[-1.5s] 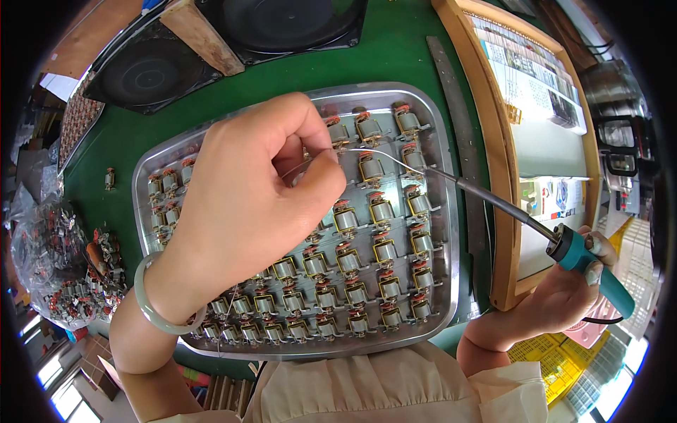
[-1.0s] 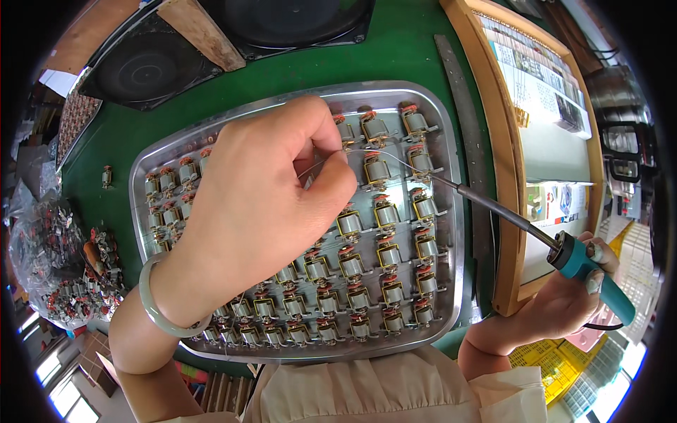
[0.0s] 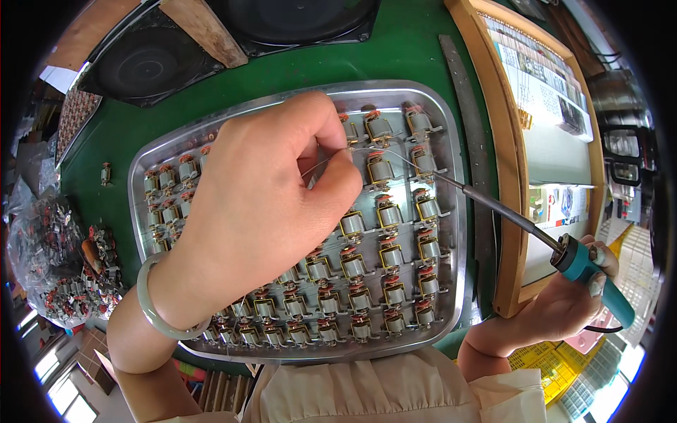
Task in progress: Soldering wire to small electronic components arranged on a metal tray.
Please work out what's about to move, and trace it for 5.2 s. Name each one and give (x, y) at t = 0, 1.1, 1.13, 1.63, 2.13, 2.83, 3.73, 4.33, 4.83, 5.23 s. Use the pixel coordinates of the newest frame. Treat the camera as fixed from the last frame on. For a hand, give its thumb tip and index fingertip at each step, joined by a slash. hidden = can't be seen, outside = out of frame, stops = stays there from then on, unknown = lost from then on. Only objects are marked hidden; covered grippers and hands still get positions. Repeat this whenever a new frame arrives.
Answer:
soldering iron with teal handle: (568, 254) (571, 253) (571, 253) (565, 253) (573, 274) (544, 267) (545, 266) (537, 293) (523, 275) (525, 274)
thin silver solder wire: (360, 147) (358, 150) (360, 151) (369, 157) (306, 161) (310, 167) (315, 168) (262, 178) (269, 180) (259, 182)
left hand: (335, 158)/(332, 161) (338, 158)/(332, 163) (338, 158)/(332, 163) (350, 162)/(341, 168) (279, 173)/(270, 182) (289, 178)/(281, 183) (297, 177)/(289, 183) (239, 192)/(228, 199) (252, 190)/(243, 195) (242, 193)/(233, 199)
right hand: (602, 280)/(598, 250) (606, 278)/(600, 250) (605, 281)/(601, 249) (599, 276)/(595, 249) (611, 305)/(604, 270) (580, 306)/(579, 261) (585, 303)/(582, 257) (570, 345)/(572, 289) (560, 318)/(563, 267) (561, 313)/(567, 262)

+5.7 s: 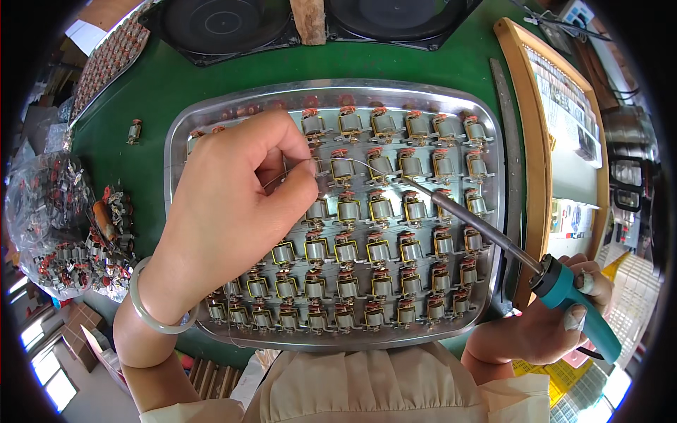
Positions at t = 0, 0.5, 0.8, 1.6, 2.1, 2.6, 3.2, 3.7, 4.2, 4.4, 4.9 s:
soldering iron with teal handle: (550, 278) (538, 267) (536, 264) (539, 267) (539, 269) (517, 272) (517, 267) (519, 267) (519, 268) (517, 268) (541, 276)
thin silver solder wire: (327, 159) (327, 160) hidden hidden (322, 159) (286, 167) (286, 167) (286, 164) (290, 168) (291, 170) (274, 157)
right hand: (580, 311)/(582, 272) (566, 299)/(571, 263) (564, 299)/(571, 259) (567, 303)/(573, 263) (567, 304)/(573, 263) (553, 314)/(556, 270) (550, 310)/(555, 261) (552, 307)/(556, 260) (553, 309)/(558, 258) (551, 311)/(554, 260) (573, 321)/(574, 273)

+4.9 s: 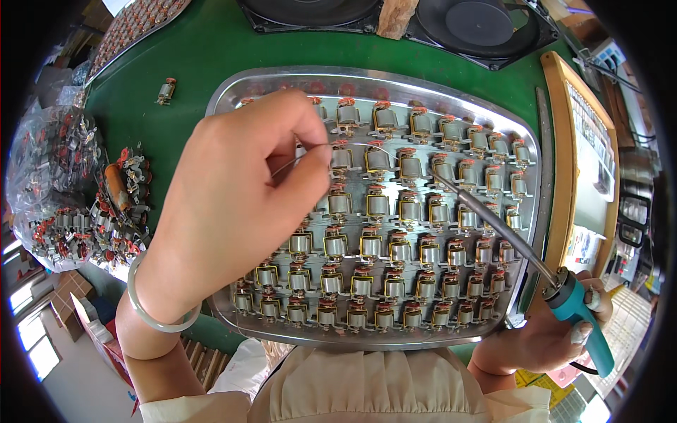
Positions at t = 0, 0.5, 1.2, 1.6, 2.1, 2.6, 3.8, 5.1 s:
soldering iron with teal handle: (564, 292) (537, 282) (539, 280) (534, 291) (546, 282) (544, 279) (546, 280) (525, 271)
thin silver solder wire: (342, 144) (316, 155) (304, 149) (247, 152) (250, 142) (238, 148) hidden (258, 161)
left hand: (307, 158)/(300, 161) (294, 164)/(286, 168) (283, 160)/(275, 163) (224, 162)/(221, 164) (226, 160)/(219, 162) (220, 163)/(212, 164) unknown
right hand: (587, 333)/(590, 292) (566, 323)/(569, 274) (571, 319)/(573, 275) (564, 340)/(574, 286) (587, 316)/(584, 274) (584, 311)/(581, 269) (584, 312)/(582, 270) (577, 303)/(574, 257)

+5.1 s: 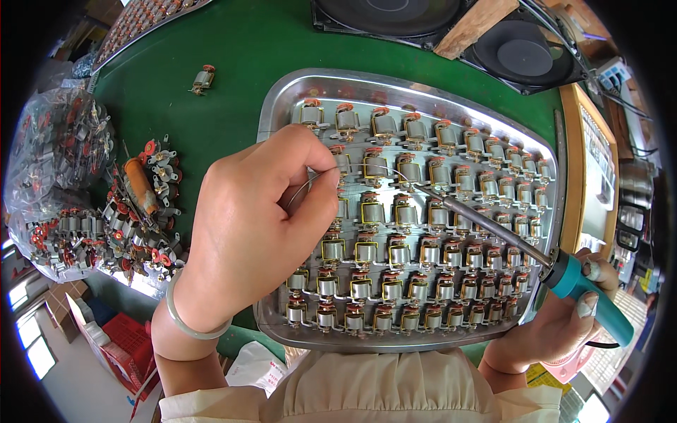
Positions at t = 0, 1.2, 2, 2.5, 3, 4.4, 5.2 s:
soldering iron with teal handle: (561, 271) (545, 276) (539, 270) (562, 277) stops
thin silver solder wire: (350, 166) (298, 157) (315, 167) (311, 158) (310, 154) (272, 152) (271, 152)
left hand: (322, 175)/(318, 179) (273, 169)/(267, 173) (290, 176)/(283, 180) (287, 169)/(281, 172) (286, 167)/(281, 170) (247, 165)/(241, 169) (247, 165)/(241, 168)
right hand: (599, 291)/(593, 260) (576, 322)/(580, 271) (574, 312)/(574, 262) (599, 306)/(595, 269) (597, 299)/(594, 266) (602, 307)/(602, 273) (599, 307)/(597, 271)

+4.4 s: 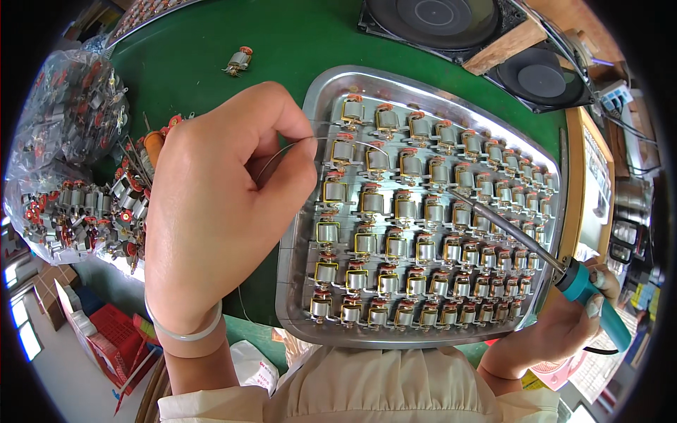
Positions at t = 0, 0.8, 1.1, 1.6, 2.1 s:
soldering iron with teal handle: (571, 277) (568, 276) (571, 278) (562, 281) (542, 265)
thin silver solder wire: (327, 137) (325, 138) (326, 139) (325, 142) (326, 152)
right hand: (602, 300)/(600, 272) (599, 300)/(596, 270) (600, 302)/(599, 272) (595, 314)/(592, 271) (580, 300)/(577, 255)

